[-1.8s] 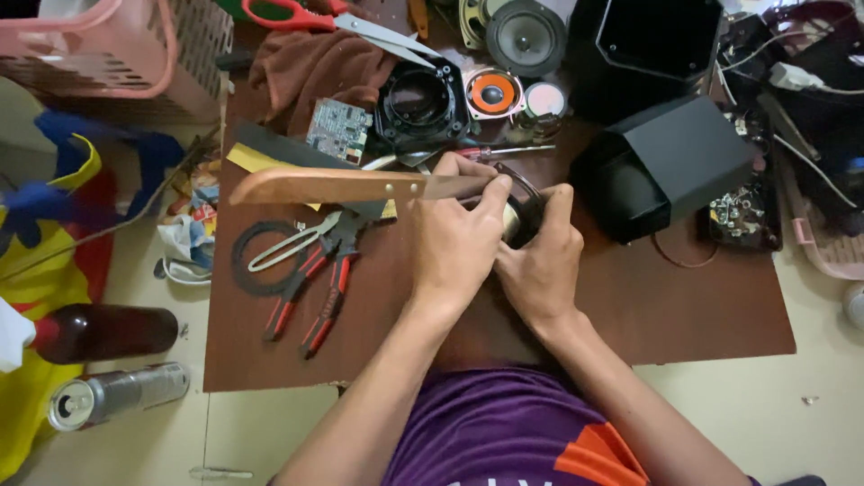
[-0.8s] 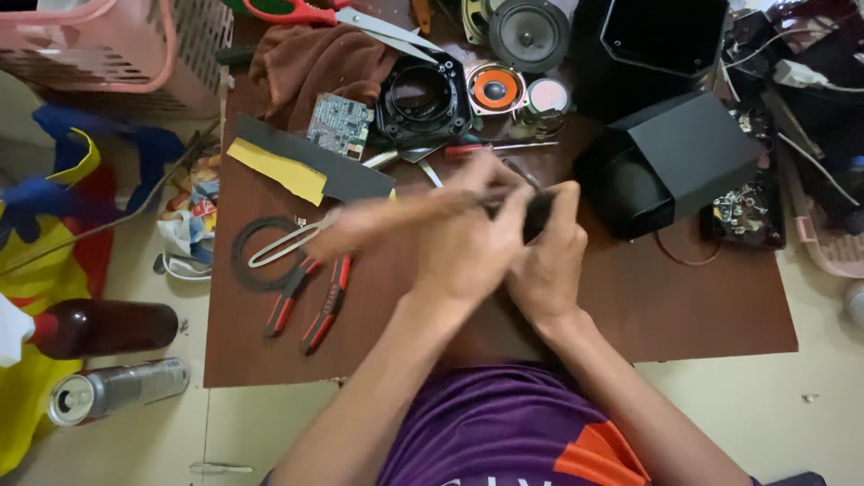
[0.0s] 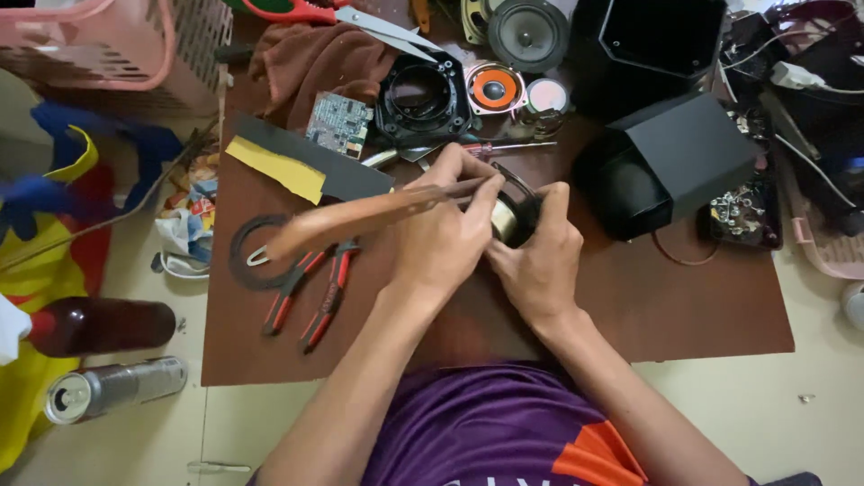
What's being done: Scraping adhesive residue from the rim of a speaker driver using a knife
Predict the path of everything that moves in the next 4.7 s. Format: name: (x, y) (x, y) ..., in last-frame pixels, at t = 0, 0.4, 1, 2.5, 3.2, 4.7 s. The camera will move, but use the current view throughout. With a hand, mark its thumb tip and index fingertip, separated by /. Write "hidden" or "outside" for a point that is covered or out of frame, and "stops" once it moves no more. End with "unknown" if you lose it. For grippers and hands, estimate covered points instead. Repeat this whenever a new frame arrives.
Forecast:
wooden-handled knife: (394, 205) (414, 208) (416, 205) (363, 141) (433, 170) (362, 181)
black speaker driver with silver magnet: (512, 213) (518, 211) (519, 210) (512, 208) (538, 205) (516, 205)
left hand: (498, 178)/(492, 175) (508, 180)/(502, 177) (508, 178)/(503, 176) (493, 175)/(479, 169) (531, 176)/(513, 172) (501, 174)/(481, 177)
right hand: (485, 232)/(530, 205) (486, 226)/(533, 204) (487, 225)/(534, 203) (485, 220)/(516, 196) (499, 201)/(506, 208) (486, 206)/(499, 202)

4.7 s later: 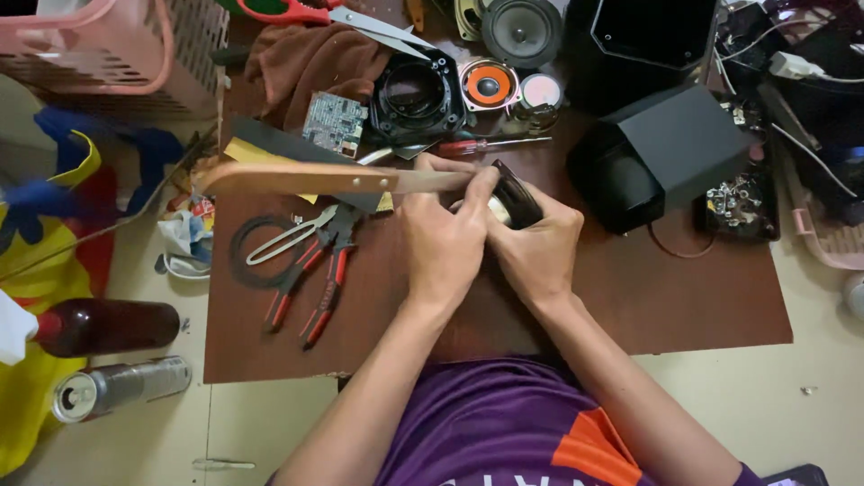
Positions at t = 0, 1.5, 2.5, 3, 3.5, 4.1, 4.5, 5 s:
wooden-handled knife: (354, 180) (386, 193) (391, 221) (392, 213) (352, 166) (385, 169) (372, 128) (363, 105)
left hand: (491, 170)/(471, 173) (513, 176)/(495, 176) (509, 183)/(493, 187) (511, 176)/(495, 181) (494, 164)/(476, 164) (505, 167)/(496, 164) (493, 166)/(482, 161) (485, 160)/(480, 162)

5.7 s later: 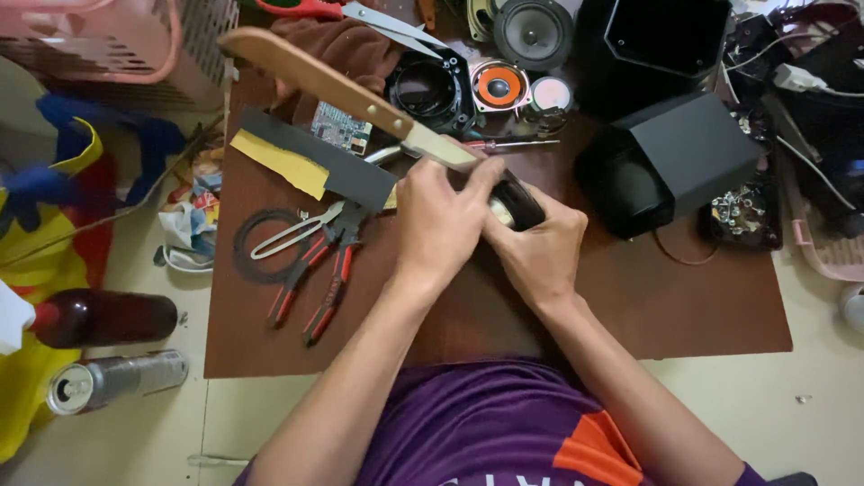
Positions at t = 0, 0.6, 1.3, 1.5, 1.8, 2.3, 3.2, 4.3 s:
wooden-handled knife: (367, 107) (368, 111) (367, 141) (372, 128) (375, 118) (402, 96) (417, 166) (391, 216)
black speaker driver with silver magnet: (510, 204) (512, 202) (519, 204) (521, 201) (524, 199) (536, 194) (529, 203) (520, 210)
left hand: (497, 158)/(488, 161) (501, 155)/(487, 161) (491, 164)/(480, 170) (492, 162)/(486, 169) (497, 156)/(488, 161) (529, 160)/(515, 158) (528, 175)/(510, 174) (514, 186)/(503, 195)
right hand: (478, 206)/(497, 201) (480, 206)/(497, 203) (497, 208)/(503, 194) (498, 203)/(502, 191) (501, 200)/(504, 196) (509, 202)/(515, 210) (501, 206)/(505, 211) (485, 210)/(493, 202)

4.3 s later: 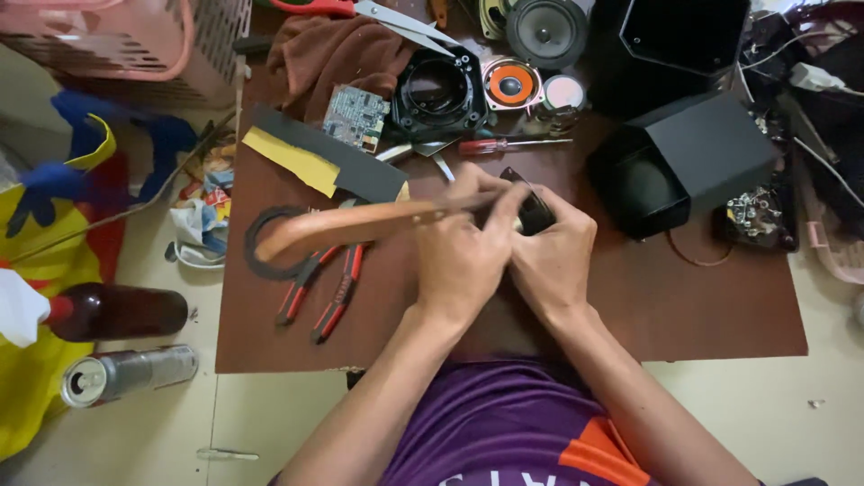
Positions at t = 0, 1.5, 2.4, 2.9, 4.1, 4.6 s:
wooden-handled knife: (402, 216) (386, 110) (407, 179) (436, 238) (448, 265) (423, 242)
left hand: (526, 187)/(515, 196) (515, 166)/(501, 168) (529, 174)/(515, 175) (543, 192)/(533, 199) (540, 202)/(531, 200) (510, 180)/(500, 185)
right hand: (495, 210)/(503, 202) (499, 210)/(508, 198) (500, 204)/(508, 191) (514, 197)/(506, 195) (514, 197)/(503, 197) (499, 205)/(503, 197)

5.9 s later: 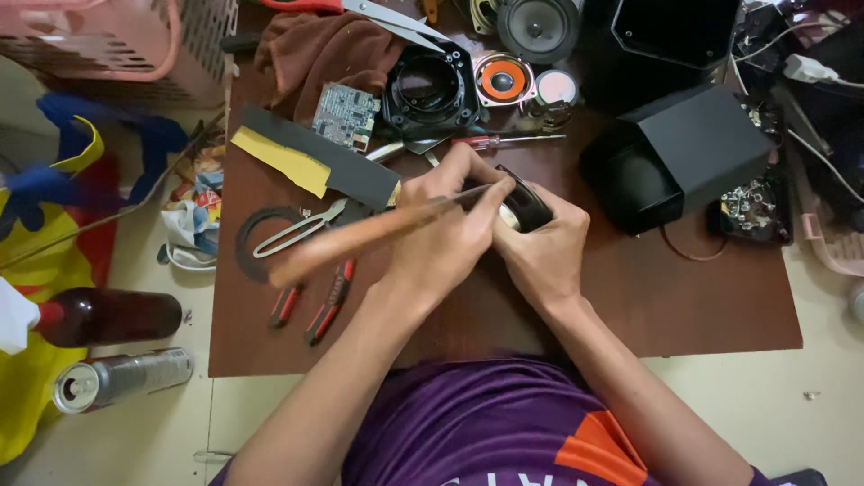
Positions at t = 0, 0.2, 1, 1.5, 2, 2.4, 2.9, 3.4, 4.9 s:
wooden-handled knife: (402, 219) (399, 212) (372, 194) (370, 193) (420, 266) (398, 234) (402, 223) (388, 215) (351, 142)
left hand: (507, 182)/(501, 182) (511, 189)/(503, 189) (504, 184)/(494, 181) (494, 180)/(485, 176) (507, 194)/(497, 194) (497, 184)/(488, 186) (506, 182)/(496, 185) (504, 182)/(494, 180) (491, 166)/(477, 166)

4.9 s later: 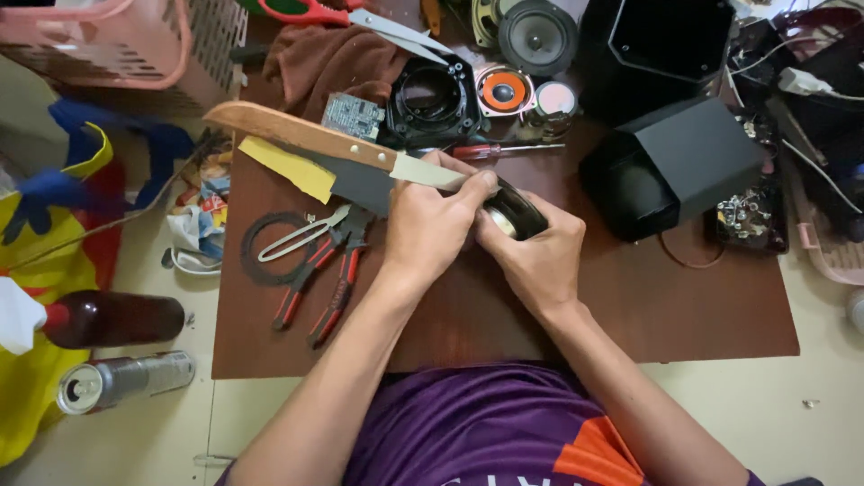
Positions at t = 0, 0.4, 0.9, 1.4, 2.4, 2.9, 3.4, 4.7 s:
wooden-handled knife: (356, 150) (361, 148) (362, 147) (370, 157) (473, 297) (409, 229) (369, 185) (423, 204)
black speaker driver with silver magnet: (510, 213) (512, 211) (514, 208) (515, 209) (528, 215) (520, 205) (497, 209) (531, 200)
left hand: (492, 174)/(478, 174) (494, 178)/(479, 176) (495, 174)/(480, 176) (490, 178)/(482, 181) (526, 214)/(515, 214) (513, 187)/(499, 189) (489, 172)/(476, 170) (534, 202)/(529, 200)
right hand: (479, 216)/(493, 206) (480, 215)/(490, 207) (482, 210)/(492, 210) (486, 210)/(497, 210) (501, 206)/(495, 208) (491, 202)/(491, 199) (470, 235)/(488, 150) (496, 207)/(505, 161)

